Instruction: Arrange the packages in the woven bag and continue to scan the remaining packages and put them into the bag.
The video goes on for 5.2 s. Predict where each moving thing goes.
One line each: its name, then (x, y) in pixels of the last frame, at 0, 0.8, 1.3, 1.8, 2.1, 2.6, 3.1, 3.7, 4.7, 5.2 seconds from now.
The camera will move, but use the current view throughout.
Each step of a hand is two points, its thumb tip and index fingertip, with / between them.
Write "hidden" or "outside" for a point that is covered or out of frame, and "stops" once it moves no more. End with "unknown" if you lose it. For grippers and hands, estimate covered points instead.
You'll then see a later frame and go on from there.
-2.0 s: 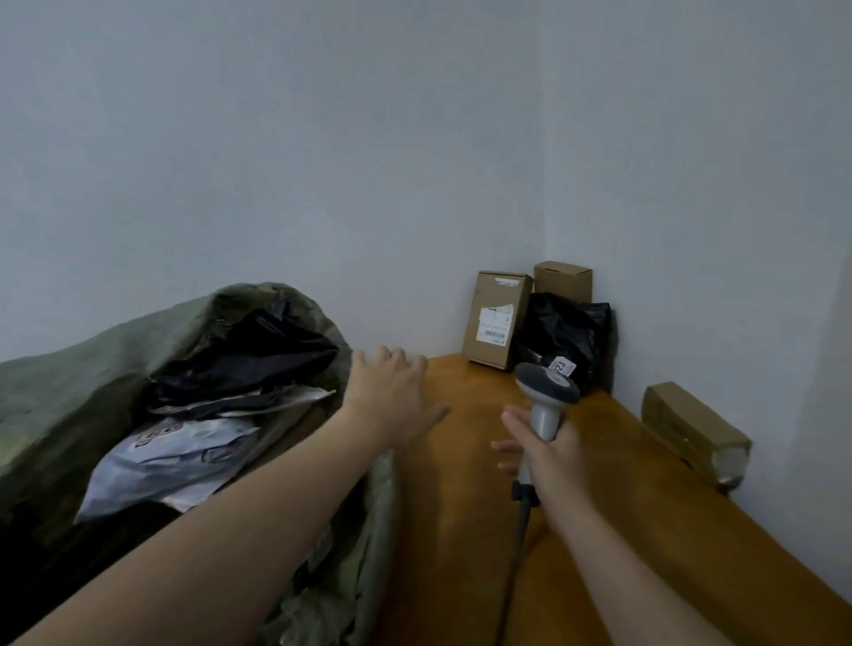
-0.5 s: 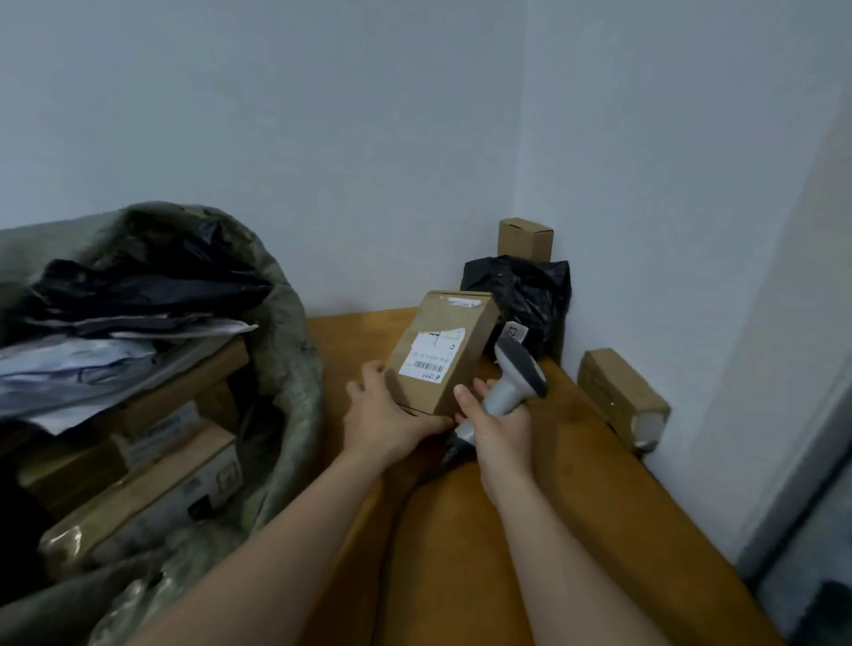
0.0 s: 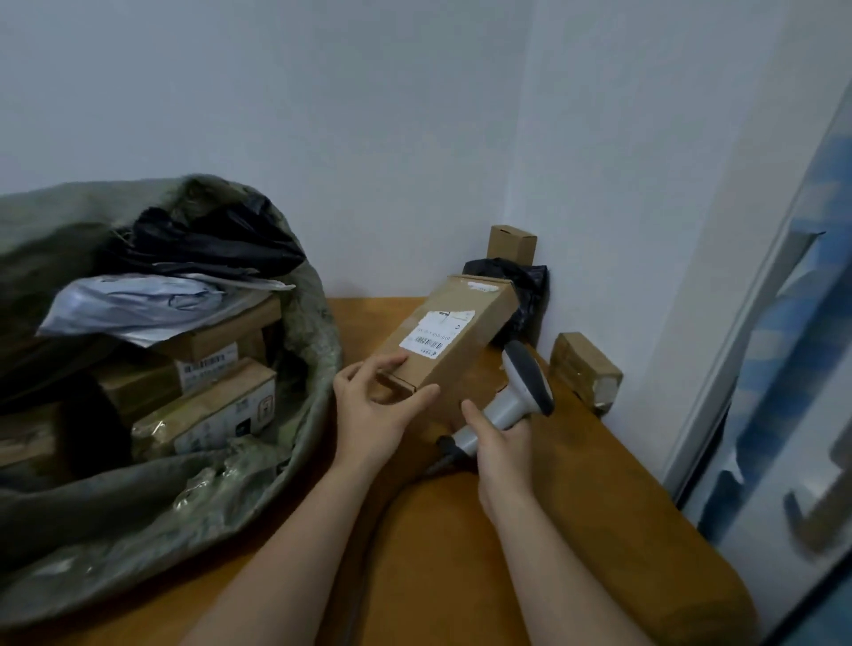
gray handheld barcode scanner: (507, 406) (491, 406) (493, 404) (472, 375) (462, 377) (458, 381) (438, 350) (355, 341) (401, 320) (391, 318)
flat cardboard box with torn shipping label: (446, 333) (407, 382) (416, 360) (402, 359) (403, 358) (398, 359) (322, 296) (264, 320) (297, 285) (290, 292)
left hand: (440, 393)/(411, 358) (379, 338)/(343, 309) (406, 401)/(364, 339) (429, 423)/(350, 332) (427, 422)/(347, 334) (422, 419)/(344, 335) (299, 300)/(273, 255) (238, 287)/(245, 257) (276, 262)/(275, 243) (281, 302)/(271, 271)
right hand: (464, 400)/(490, 393) (441, 424)/(465, 407) (445, 426)/(467, 394) (445, 385)/(438, 383) (439, 392)/(431, 393) (433, 397)/(427, 395) (404, 359)/(399, 341) (325, 340)/(324, 334) (370, 326)/(370, 317) (363, 324)/(363, 311)

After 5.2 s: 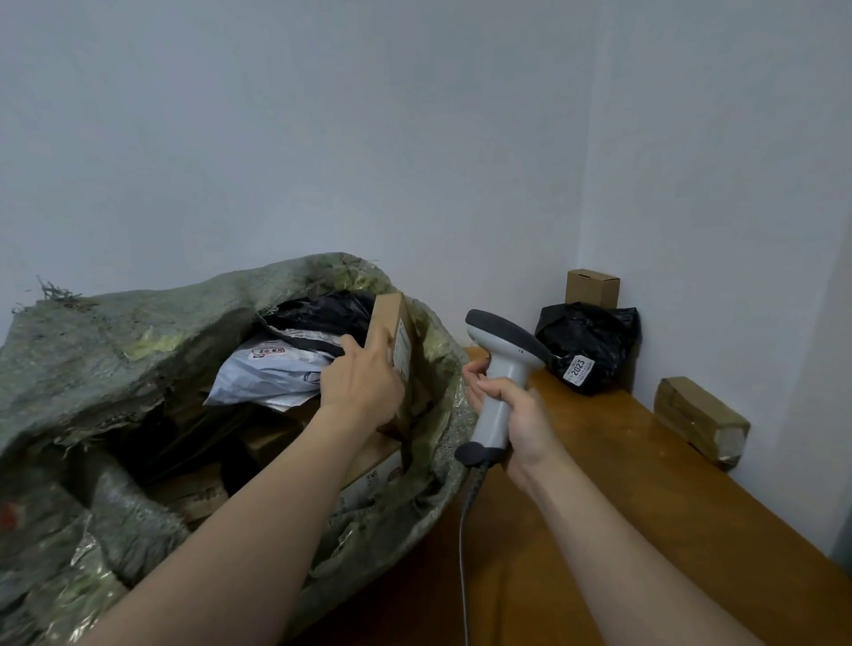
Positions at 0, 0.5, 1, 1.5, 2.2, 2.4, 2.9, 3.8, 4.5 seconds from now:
gray handheld barcode scanner: (501, 377) (499, 397) (546, 404) (499, 410) (502, 406) (499, 402) (615, 421) (645, 424) (622, 432)
flat cardboard box with torn shipping label: (393, 353) (401, 381) (414, 378) (404, 429) (388, 421) (399, 421) (355, 428) stops
black plastic parcel with 2023 label: (588, 345) (588, 345) (588, 345) (588, 345) (588, 345) (588, 345) (588, 345) (601, 356) (563, 451)
left hand: (391, 364)/(380, 336) (404, 387)/(378, 352) (432, 393)/(416, 344) (396, 409)/(419, 378) (368, 419)/(373, 395) (391, 404)/(390, 381) (543, 404)/(528, 363) (559, 383)/(557, 381) (526, 432)/(523, 425)
right hand: (475, 385)/(472, 371) (472, 405)/(463, 396) (521, 412)/(507, 399) (473, 416)/(464, 405) (475, 415)/(468, 404) (473, 411)/(463, 398) (587, 420)/(586, 408) (615, 418)/(621, 408) (594, 438)/(594, 435)

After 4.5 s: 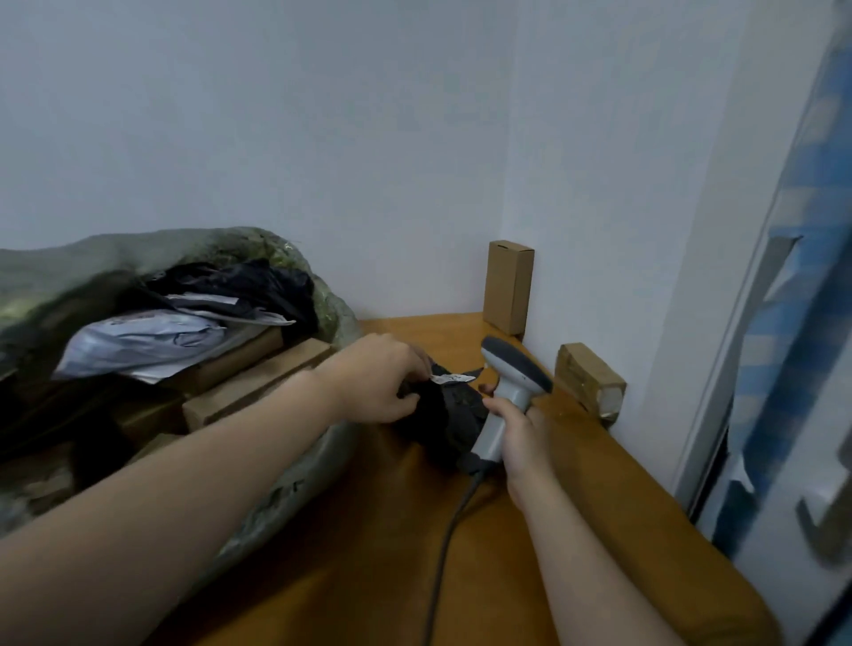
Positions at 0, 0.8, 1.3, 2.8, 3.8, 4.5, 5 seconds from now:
gray handheld barcode scanner: (509, 393) (504, 427) (499, 429) (415, 431) (349, 395) (366, 393) (409, 381)
black plastic parcel with 2023 label: (443, 413) (430, 406) (426, 407) (290, 345) (231, 339) (276, 417) (278, 424)
left hand: (414, 396)/(415, 390) (434, 451)/(435, 411) (424, 424)/(423, 419) (322, 396)/(295, 347) (226, 372)/(224, 340) (254, 403)/(289, 380) (288, 419)/(282, 418)
right hand: (483, 400)/(484, 397) (481, 432)/(471, 426) (476, 441)/(464, 432) (383, 464)/(375, 445) (316, 408)/(308, 391) (329, 400)/(345, 397) (383, 391)/(380, 387)

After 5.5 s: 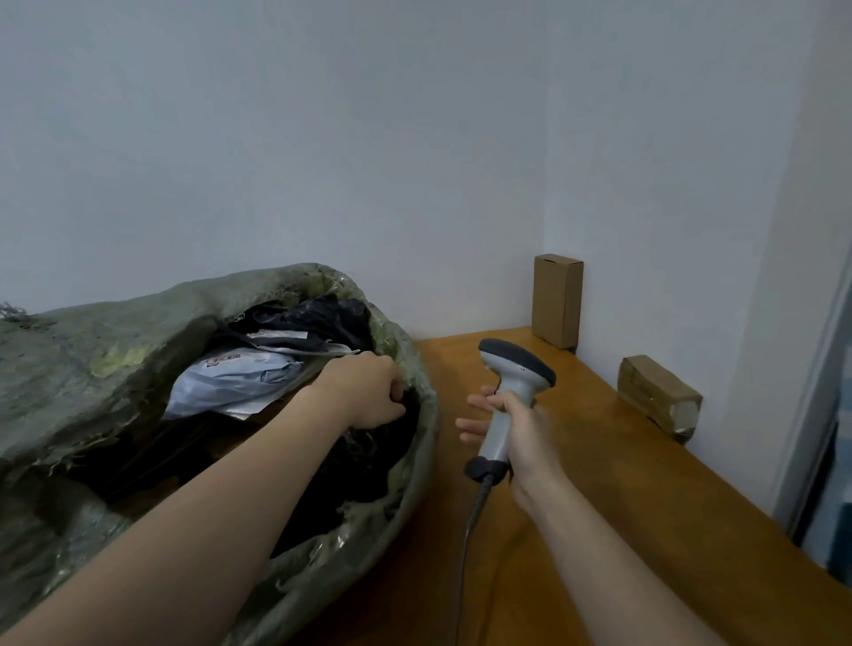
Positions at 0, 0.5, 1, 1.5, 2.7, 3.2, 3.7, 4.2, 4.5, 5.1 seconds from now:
gray handheld barcode scanner: (511, 394) (587, 366) (591, 370) (589, 369) (650, 464) (625, 449) (601, 447) (604, 446) (614, 444) (580, 441)
black plastic parcel with 2023 label: (359, 459) hidden hidden hidden (336, 463) stops
cardboard box with 12V4A-5525 label: (556, 301) (556, 301) (563, 300) (550, 310) (546, 428) (532, 424) (517, 409) (515, 409) (514, 408) (484, 352)
left hand: (405, 407)/(399, 396) (518, 329)/(510, 300) (546, 295)/(555, 263) (534, 287)/(550, 267) (551, 484)/(518, 439) (506, 448)/(496, 461) (475, 442)/(474, 444) (479, 445)/(476, 445) (482, 445)/(475, 447) (456, 401)/(432, 401)
right hand: (488, 401)/(481, 396) (564, 364)/(564, 367) (556, 362)/(571, 375) (554, 361)/(566, 374) (588, 470)/(619, 434) (566, 465)/(569, 446) (577, 466)/(566, 455) (583, 468)/(574, 460) (591, 466)/(586, 459) (543, 463)/(530, 433)

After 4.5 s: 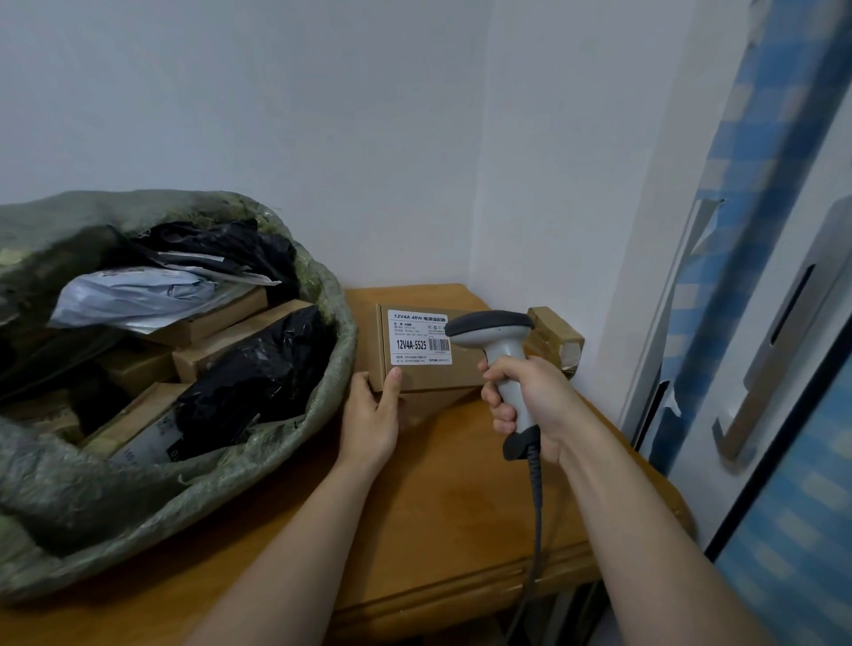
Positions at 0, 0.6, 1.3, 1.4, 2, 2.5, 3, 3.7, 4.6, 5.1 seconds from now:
gray handheld barcode scanner: (502, 358) (474, 353) (327, 312) (323, 304) (304, 301) (489, 351) (574, 387) (569, 384) (517, 385) (529, 382)
cardboard box with 12V4A-5525 label: (431, 349) (406, 293) (254, 318) (248, 317) (232, 314) (187, 322) stops
small taped cardboard box: (556, 338) (556, 338) (556, 338) (556, 338) (556, 338) (556, 338) (556, 338) (547, 340) (441, 360) (450, 385)
left hand: (393, 367)/(388, 372) (368, 318)/(347, 320) (206, 321)/(200, 353) (195, 316)/(192, 353) (196, 299)/(145, 332) (413, 333)/(389, 343) (525, 339)/(552, 329) (540, 335)/(556, 324) (436, 358)/(412, 309) (438, 381)/(407, 384)
right hand: (482, 377)/(479, 372) (441, 371)/(433, 348) (289, 321)/(309, 316) (285, 314)/(298, 306) (271, 310)/(272, 296) (457, 348)/(460, 337) (548, 381)/(545, 376) (544, 379)/(541, 373) (495, 386)/(486, 369) (506, 383)/(502, 365)

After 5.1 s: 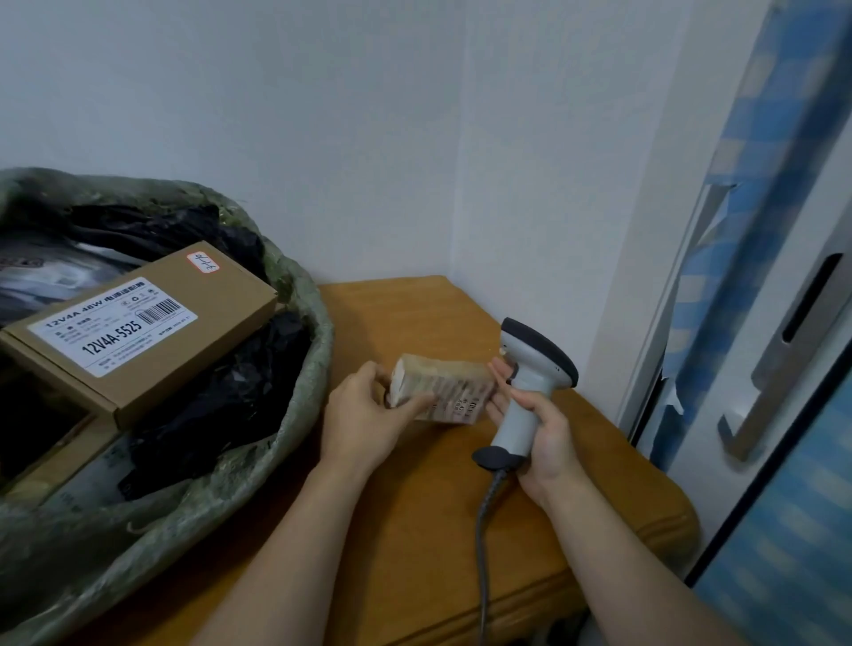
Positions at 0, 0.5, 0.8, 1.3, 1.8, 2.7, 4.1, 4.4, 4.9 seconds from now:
gray handheld barcode scanner: (528, 386) (510, 388) (485, 385) (481, 393) (480, 393) (450, 364) (339, 159) (339, 159) hidden
small taped cardboard box: (442, 390) (416, 373) (398, 361) (397, 360) (395, 360) (380, 290) (177, 186) (156, 139) (115, 163)
large green woven bag: (153, 393) (153, 393) (153, 393) (153, 393) (153, 393) (153, 393) outside outside outside
left hand: (430, 389)/(396, 393) (393, 382)/(377, 356) (393, 385)/(356, 378) (401, 385)/(359, 383) (402, 385)/(359, 388) (388, 321)/(362, 331) (159, 195)/(114, 172) (128, 149)/(96, 125) outside
right hand: (506, 389)/(497, 367) (487, 400)/(470, 379) (464, 399)/(450, 399) (455, 408)/(453, 407) (451, 409)/(452, 407) (440, 348)/(439, 374) (322, 285)/(308, 285) (269, 163)/(278, 192) (239, 146)/(242, 140)

